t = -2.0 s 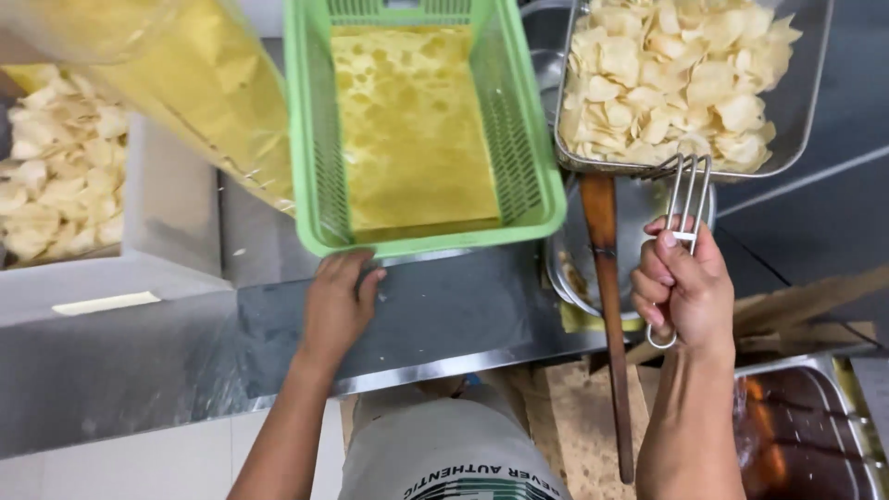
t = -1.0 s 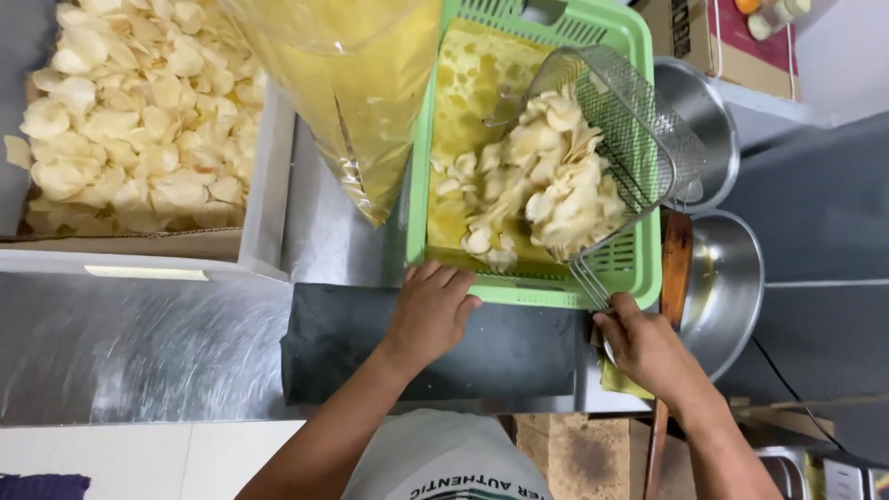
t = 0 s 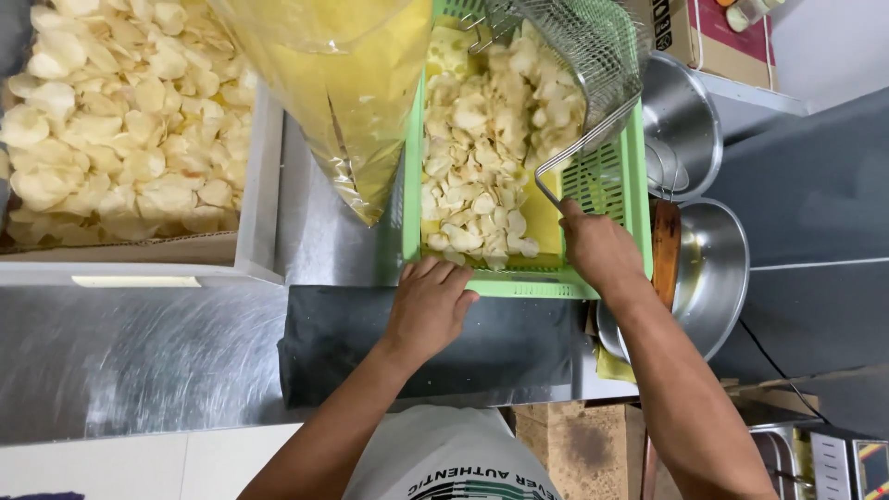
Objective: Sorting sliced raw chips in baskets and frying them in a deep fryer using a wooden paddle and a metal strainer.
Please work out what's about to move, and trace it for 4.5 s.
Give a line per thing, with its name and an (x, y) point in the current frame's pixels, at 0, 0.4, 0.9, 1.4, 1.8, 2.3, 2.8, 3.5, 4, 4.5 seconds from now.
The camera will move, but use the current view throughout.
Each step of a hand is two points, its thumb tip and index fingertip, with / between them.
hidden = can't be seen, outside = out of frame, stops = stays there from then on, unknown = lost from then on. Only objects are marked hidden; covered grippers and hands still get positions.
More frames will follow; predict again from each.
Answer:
wire fryer basket: (576, 72) (585, 66) (569, 133) (622, 169) outside outside outside outside stops
long wooden-handled paddle: (663, 285) (663, 285) (663, 285) (663, 285) (663, 285) (663, 285) (663, 285) (663, 285) (705, 285) (642, 245)
right hand: (570, 226)/(563, 214) (587, 226)/(579, 199) (606, 310)/(604, 267) (570, 339)/(581, 303) (815, 443)/(789, 445) outside outside (643, 423)/(680, 398) (739, 464)/(759, 415) (696, 375)/(708, 328)

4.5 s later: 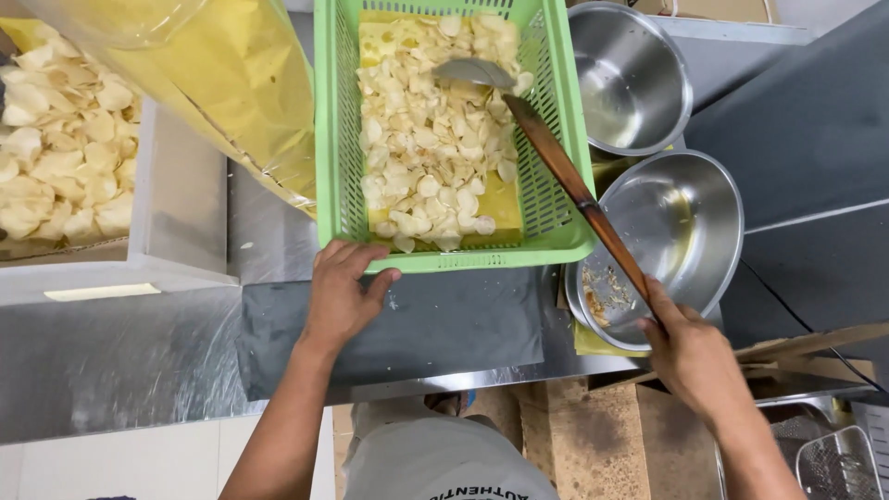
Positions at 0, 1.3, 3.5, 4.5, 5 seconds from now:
long wooden-handled paddle: (583, 201) (668, 265) hidden hidden hidden
left hand: (399, 273)/(388, 254) (402, 272)/(390, 254) outside unknown
right hand: (639, 329)/(649, 278) (681, 423)/(704, 380) outside outside outside

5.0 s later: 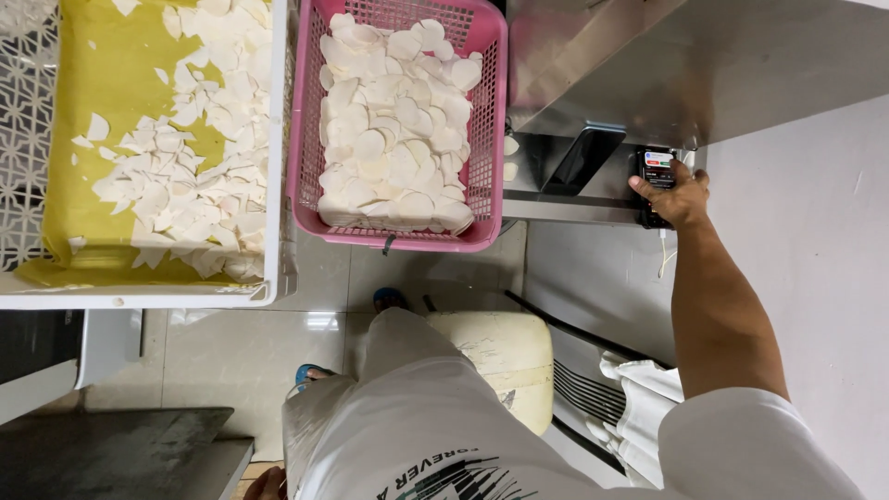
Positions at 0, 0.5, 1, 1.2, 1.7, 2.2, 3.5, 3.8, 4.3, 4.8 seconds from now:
smartphone in black case: (656, 183) (658, 184) (658, 183) (658, 182) (657, 183) (658, 186) (658, 188) (662, 191) (639, 189) (604, 197)
right hand: (633, 179)/(673, 164) (636, 176)/(677, 159) (635, 201)/(679, 178) (636, 202)/(681, 179) (636, 208)/(681, 185) (634, 218)/(678, 193) (639, 222)/(677, 210) (635, 219)/(688, 206) (618, 222)/(670, 202) (581, 226)/(636, 204)

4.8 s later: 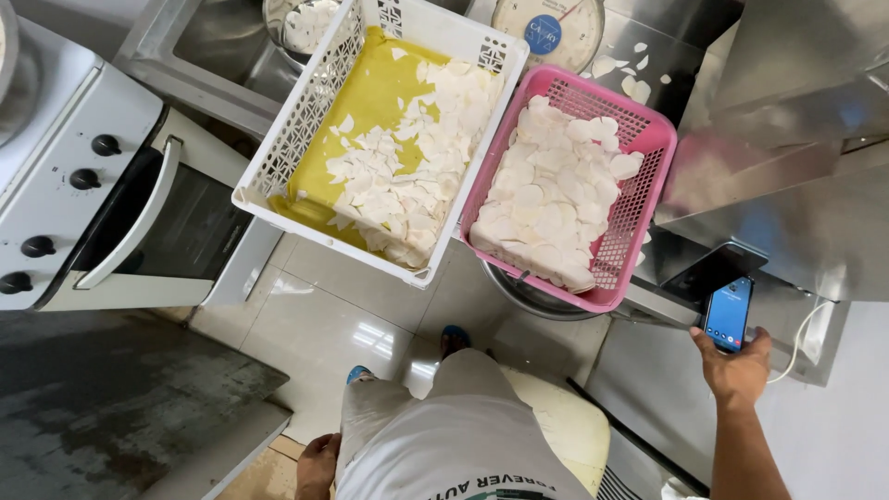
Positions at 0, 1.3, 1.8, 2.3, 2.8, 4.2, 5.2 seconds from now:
left hand: (336, 433)/(335, 441) (296, 394)/(298, 400) (346, 383)/(346, 387) (386, 350)/(391, 345) (450, 288)/(458, 274) (541, 236)/(527, 221) (526, 241)/(517, 227)
right hand: (696, 331)/(760, 331) (635, 369)/(684, 375) (703, 303)/(706, 321) (538, 223)/(594, 204) (547, 227)/(585, 224) (722, 299)/(760, 306) (710, 301)/(722, 288)

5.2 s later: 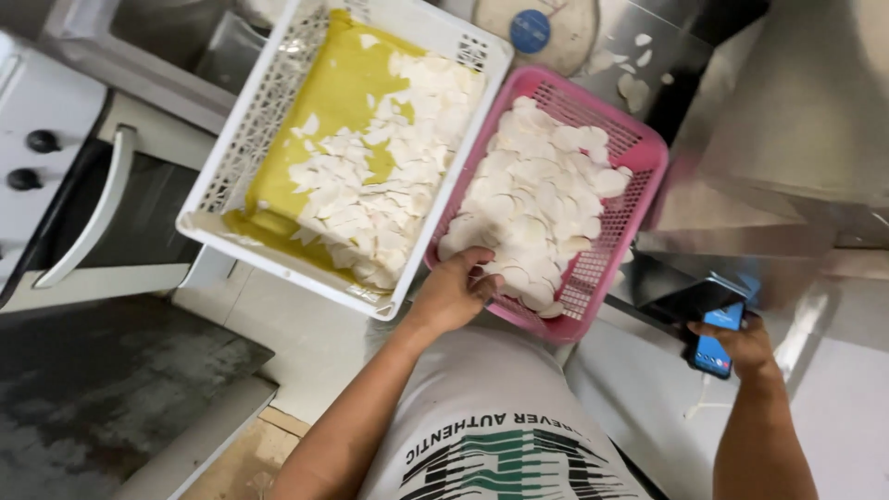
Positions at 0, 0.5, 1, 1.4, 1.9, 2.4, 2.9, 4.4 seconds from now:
left hand: (500, 279)/(493, 257) (494, 278)/(488, 258) (494, 278)/(487, 257) (495, 279)/(488, 256) (495, 278)/(489, 254) (489, 272)/(481, 249) (495, 258)/(490, 231) (505, 234)/(511, 219)
right hand: (690, 323)/(703, 309) (694, 329)/(711, 317) (701, 331)/(707, 321) (691, 329)/(741, 325) (706, 325)/(712, 319) (687, 324)/(736, 318) (676, 322)/(719, 317) (534, 245)/(537, 233)

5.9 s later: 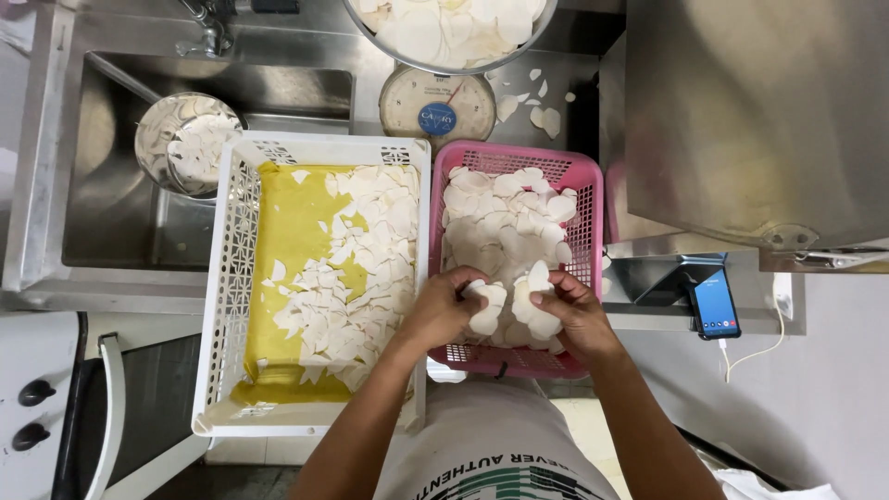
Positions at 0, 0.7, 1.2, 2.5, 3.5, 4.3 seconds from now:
bunch of raw chip slices: (536, 301) (544, 319) (511, 227) hidden hidden hidden
left hand: (484, 297)/(492, 280) (410, 34)/outside (358, 316)/(357, 300) (410, 340)/(406, 321) (348, 393)/(345, 376) (360, 380)/(357, 363)
right hand: (531, 297)/(534, 279) (544, 309)/(553, 296) (514, 220)/(524, 206) (503, 293)/(529, 261) (486, 206)/(480, 206) (498, 227)/(491, 234)

